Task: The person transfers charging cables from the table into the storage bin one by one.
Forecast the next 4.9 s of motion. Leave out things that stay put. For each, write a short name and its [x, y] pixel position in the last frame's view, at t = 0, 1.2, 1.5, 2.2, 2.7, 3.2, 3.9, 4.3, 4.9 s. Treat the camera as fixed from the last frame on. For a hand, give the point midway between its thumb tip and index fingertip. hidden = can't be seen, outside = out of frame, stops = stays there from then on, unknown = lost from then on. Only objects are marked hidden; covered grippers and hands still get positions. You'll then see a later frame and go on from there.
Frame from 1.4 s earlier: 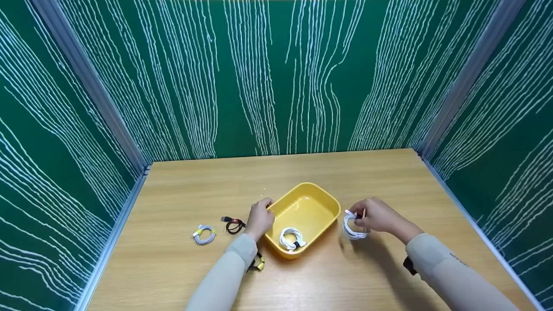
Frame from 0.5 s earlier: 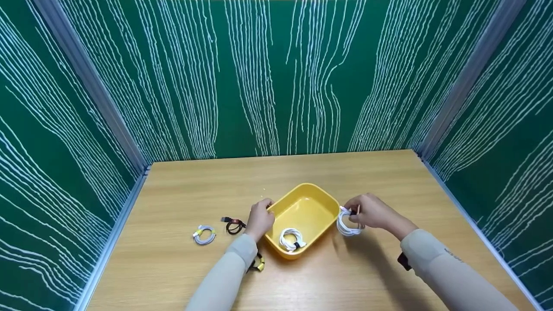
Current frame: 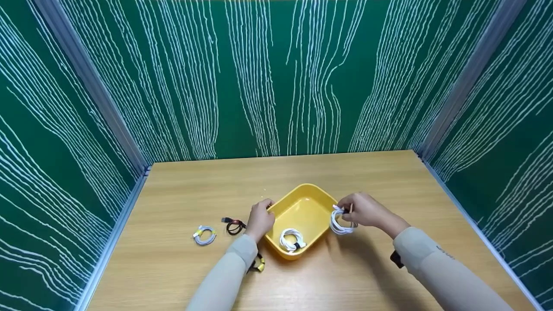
coiled white cable with black strap: [341, 221] [326, 216] [324, 214] [317, 211] [316, 214] [313, 219] [312, 224] [309, 227] [308, 230]
right hand: [351, 212] [335, 207] [333, 205] [325, 202] [323, 206] [319, 211] [317, 216] [316, 220] [316, 225]

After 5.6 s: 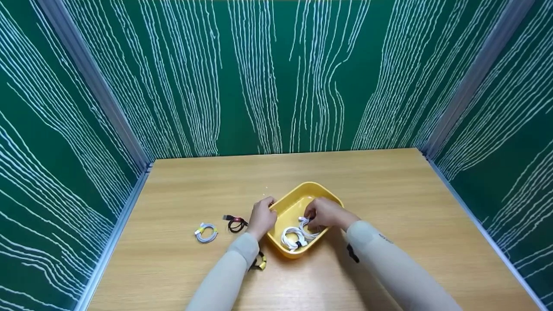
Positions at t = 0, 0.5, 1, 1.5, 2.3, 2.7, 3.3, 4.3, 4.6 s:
right hand: [318, 221] [318, 210] [321, 200] [327, 191] [333, 186] [334, 188] [334, 192] [341, 197] [341, 196]

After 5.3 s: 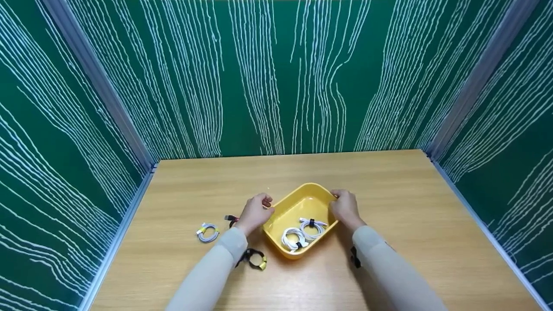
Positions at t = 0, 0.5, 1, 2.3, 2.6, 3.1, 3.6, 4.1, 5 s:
left hand: [284, 204] [277, 201] [268, 200] [232, 208] [224, 213] [218, 221] [219, 227] [217, 227] [218, 217]

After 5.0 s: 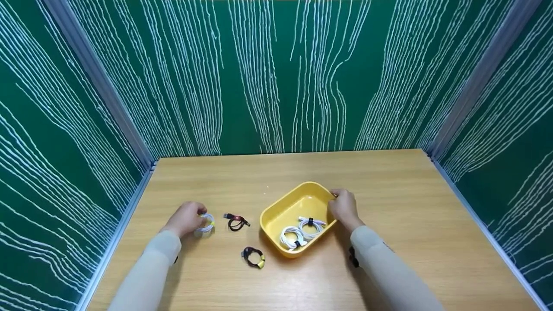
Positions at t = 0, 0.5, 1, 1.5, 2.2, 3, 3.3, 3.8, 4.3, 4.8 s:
coiled white cable with yellow ties: [205, 222] [209, 218] [213, 216] [220, 214] [229, 210] [242, 207] [246, 207] [253, 206] [265, 205] [274, 208]
left hand: [217, 215] [220, 209] [225, 207] [232, 205] [241, 202] [255, 199] [259, 198] [266, 197] [278, 197] [287, 199]

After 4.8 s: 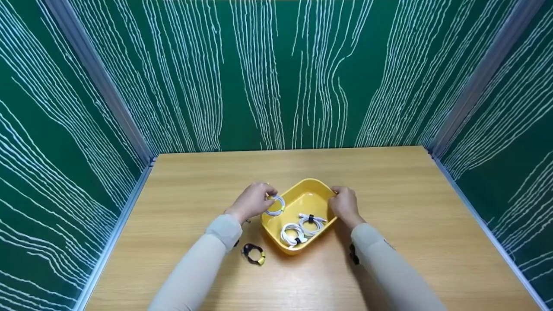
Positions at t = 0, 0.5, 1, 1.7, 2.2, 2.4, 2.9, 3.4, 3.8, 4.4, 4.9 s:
coiled white cable with yellow ties: [275, 205] [282, 206] [289, 208] [298, 207] [302, 206] [303, 206] [307, 204] [310, 202] [311, 201] [313, 198] [315, 202]
left hand: [288, 196] [294, 198] [302, 200] [310, 198] [314, 198] [316, 198] [319, 197] [319, 195] stops

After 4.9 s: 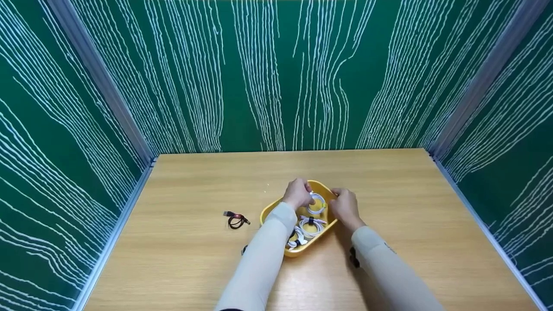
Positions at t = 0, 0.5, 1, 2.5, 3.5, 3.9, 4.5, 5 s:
coiled white cable with yellow ties: [315, 204] [316, 206] [316, 206] [321, 210] stops
left hand: [324, 197] [323, 199] [324, 200] [328, 206] [326, 196] [322, 197] [316, 198] [308, 202]

